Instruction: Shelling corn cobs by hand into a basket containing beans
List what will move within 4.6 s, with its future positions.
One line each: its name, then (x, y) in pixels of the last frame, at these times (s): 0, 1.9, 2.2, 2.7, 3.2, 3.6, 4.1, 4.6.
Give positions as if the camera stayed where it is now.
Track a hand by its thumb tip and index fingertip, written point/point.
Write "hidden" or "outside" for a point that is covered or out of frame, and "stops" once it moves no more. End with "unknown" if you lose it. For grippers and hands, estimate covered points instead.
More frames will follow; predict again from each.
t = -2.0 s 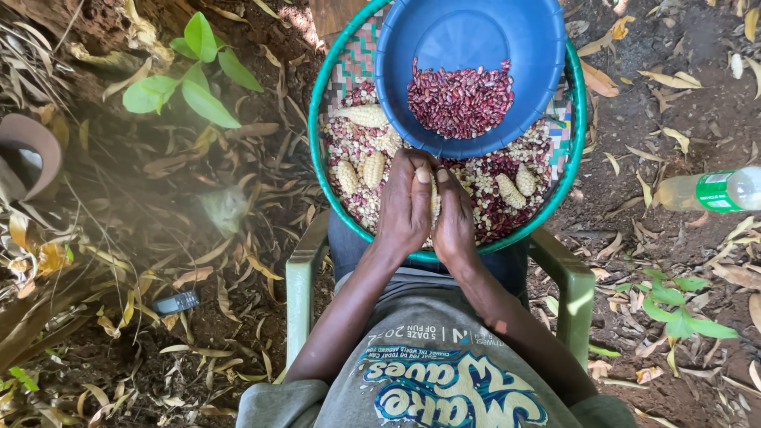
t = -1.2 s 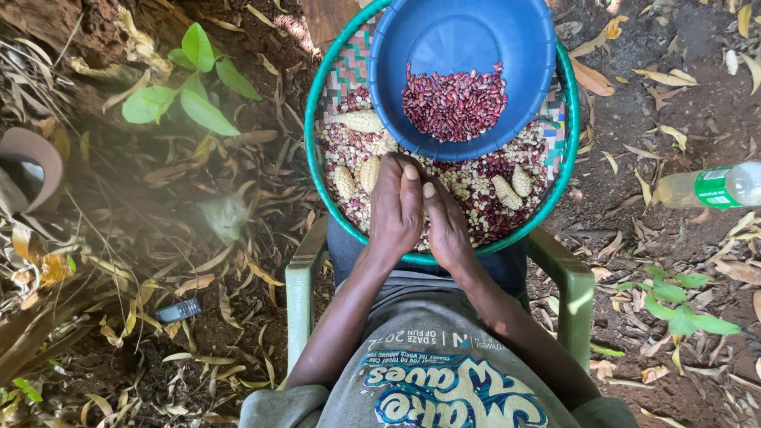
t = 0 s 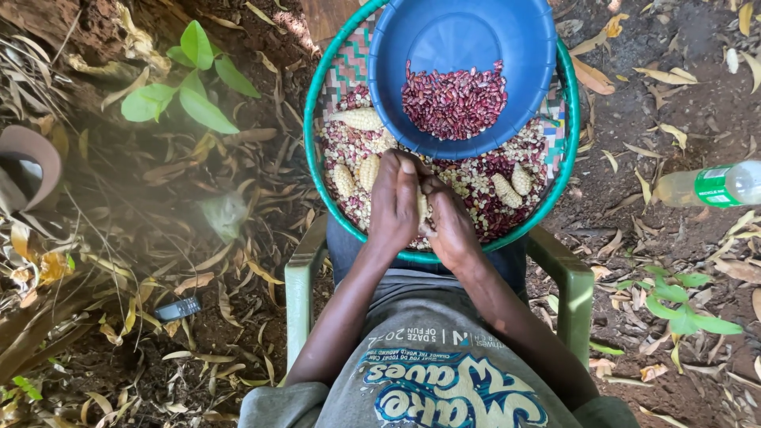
slender pale corn cob: (421, 204) (386, 235) (391, 205) (433, 191) (407, 178) (457, 180) (421, 196) (400, 197)
left hand: (397, 165)/(420, 168) (365, 210)/(388, 210) unknown
right hand: (438, 184)/(411, 169) (415, 232)/(405, 222) (410, 238)/(400, 215) (455, 200)/(437, 203) (448, 198)/(429, 163) (480, 187)/(465, 175) (437, 196)/(419, 191) (417, 204)/(398, 195)

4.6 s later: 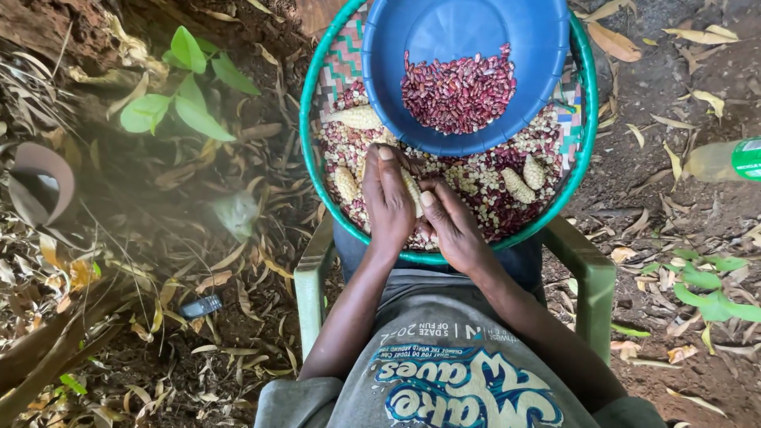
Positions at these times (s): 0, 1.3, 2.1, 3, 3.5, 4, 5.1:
slender pale corn cob: (411, 191) (423, 195) hidden (433, 220) (422, 209) (430, 213) (421, 207)
left hand: (379, 155)/(405, 163) (405, 157)/(431, 166) (423, 180)/(436, 185) (414, 176)/(422, 187) (392, 170)/(418, 181) (410, 178)/(422, 188) (394, 172)/(408, 187)
right hand: (430, 197)/(410, 189) (436, 178)/(415, 174) (439, 190)/(423, 170) (437, 190)/(424, 170) (443, 179)/(417, 157) (436, 188)/(412, 172) (428, 185)/(409, 176)

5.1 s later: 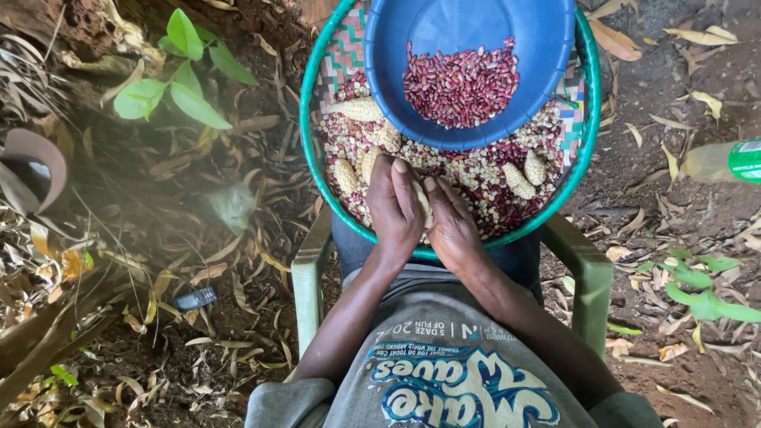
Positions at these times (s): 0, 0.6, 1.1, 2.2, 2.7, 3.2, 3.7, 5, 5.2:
slender pale corn cob: (422, 202) (412, 199) (387, 191) (425, 201) (420, 200) (414, 200) hidden hidden hidden
left hand: (396, 166)/(410, 182) (378, 156)/(407, 171) (343, 155)/(387, 155) (398, 152)/(422, 172) (395, 151)/(415, 175) (389, 148)/(409, 175) (416, 176)/(432, 168) (426, 170)/(425, 184) (428, 171)/(427, 187)
right hand: (429, 181)/(410, 171) (426, 188)/(407, 191) (453, 186)/(423, 172) (438, 179)/(411, 178) (436, 190)/(415, 189) (439, 199)/(426, 185) (440, 185)/(424, 161) (450, 180)/(423, 175) (451, 183)/(435, 194)

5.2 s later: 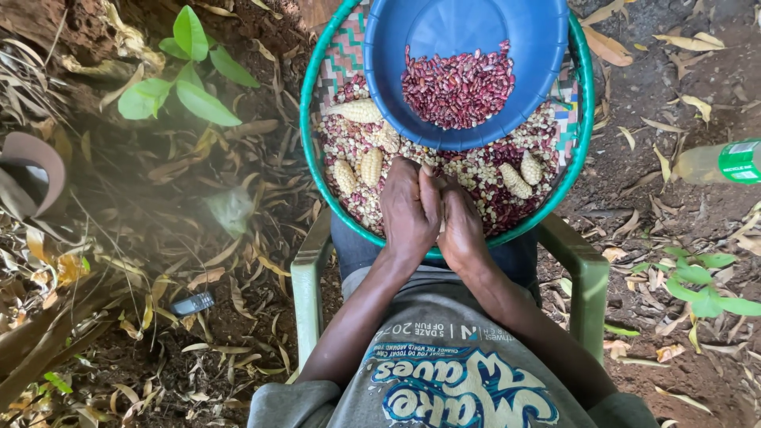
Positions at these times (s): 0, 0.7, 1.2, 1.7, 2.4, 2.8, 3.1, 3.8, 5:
slender pale corn cob: hidden (437, 218) (429, 211) (420, 205) (415, 201) (419, 206) (390, 196) (389, 193) (645, 93)
left hand: (427, 170)/(426, 186) (416, 164)/(419, 181) (394, 163)/(407, 180) (386, 155)/(408, 173) (382, 155)/(401, 172) (388, 158)/(405, 176) (363, 145)/(393, 161) (358, 144)/(394, 160) (413, 156)/(423, 163)
right hand: (449, 183)/(434, 194) (439, 176)/(421, 191) (430, 191)/(418, 193) (430, 191)/(408, 195) (430, 193)/(413, 199) (430, 195)/(415, 194) (439, 195)/(420, 182) (458, 195)/(436, 166) (629, 143)/(652, 138)

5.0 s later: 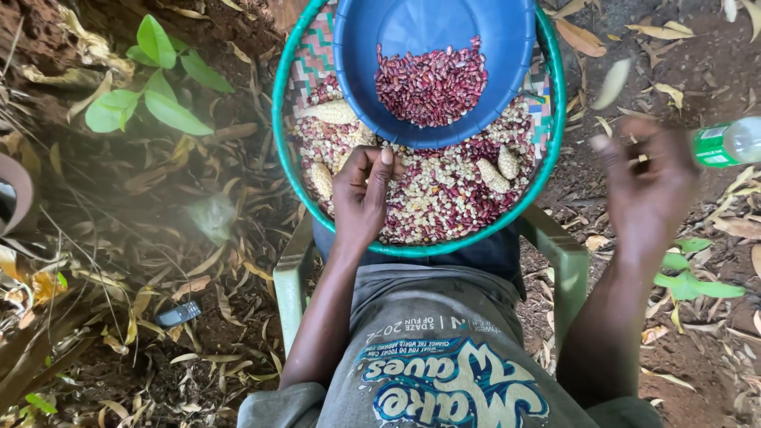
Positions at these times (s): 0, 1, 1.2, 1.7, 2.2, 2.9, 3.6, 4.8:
short pale corn cob: (492, 176) (488, 180) (452, 185) (403, 189) (405, 193) (410, 195) hidden (402, 192)
left hand: (386, 156)/(397, 163) (411, 166)/(416, 159) (431, 176)/(445, 156) (384, 159)/(412, 167) (401, 168)/(430, 172) (418, 170)/(434, 183) (415, 169)/(430, 177) (404, 158)/(420, 175)
right hand: (599, 132)/(620, 127) (505, 190)/(491, 172) (466, 198)/(454, 179) (435, 202)/(427, 176) (422, 196)/(412, 191) (417, 194)/(413, 188) (405, 199)/(398, 196) (408, 194)/(396, 191)

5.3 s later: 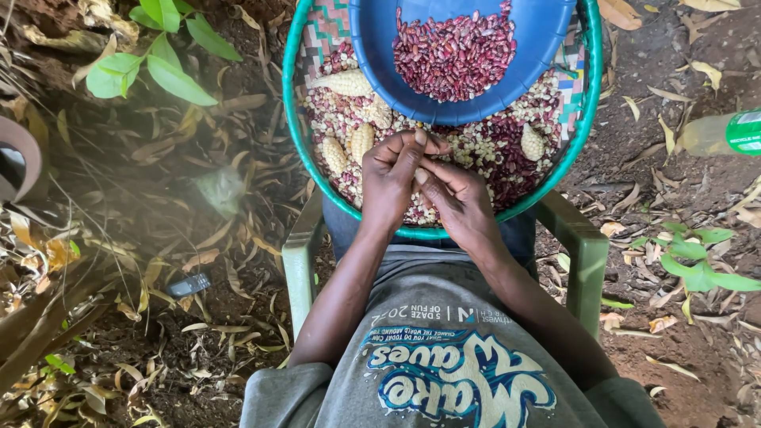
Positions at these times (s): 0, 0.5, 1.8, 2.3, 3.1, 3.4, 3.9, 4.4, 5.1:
short pale corn cob: (417, 170) (415, 169) (410, 164) (417, 169) hidden hidden (409, 159) (405, 158) (410, 163)
left hand: (422, 133)/(436, 152) (418, 131)/(436, 148) (409, 128)/(429, 149) (415, 130)/(433, 154) (415, 133)/(432, 153) (414, 133)/(431, 151) (407, 127)/(429, 142) stops

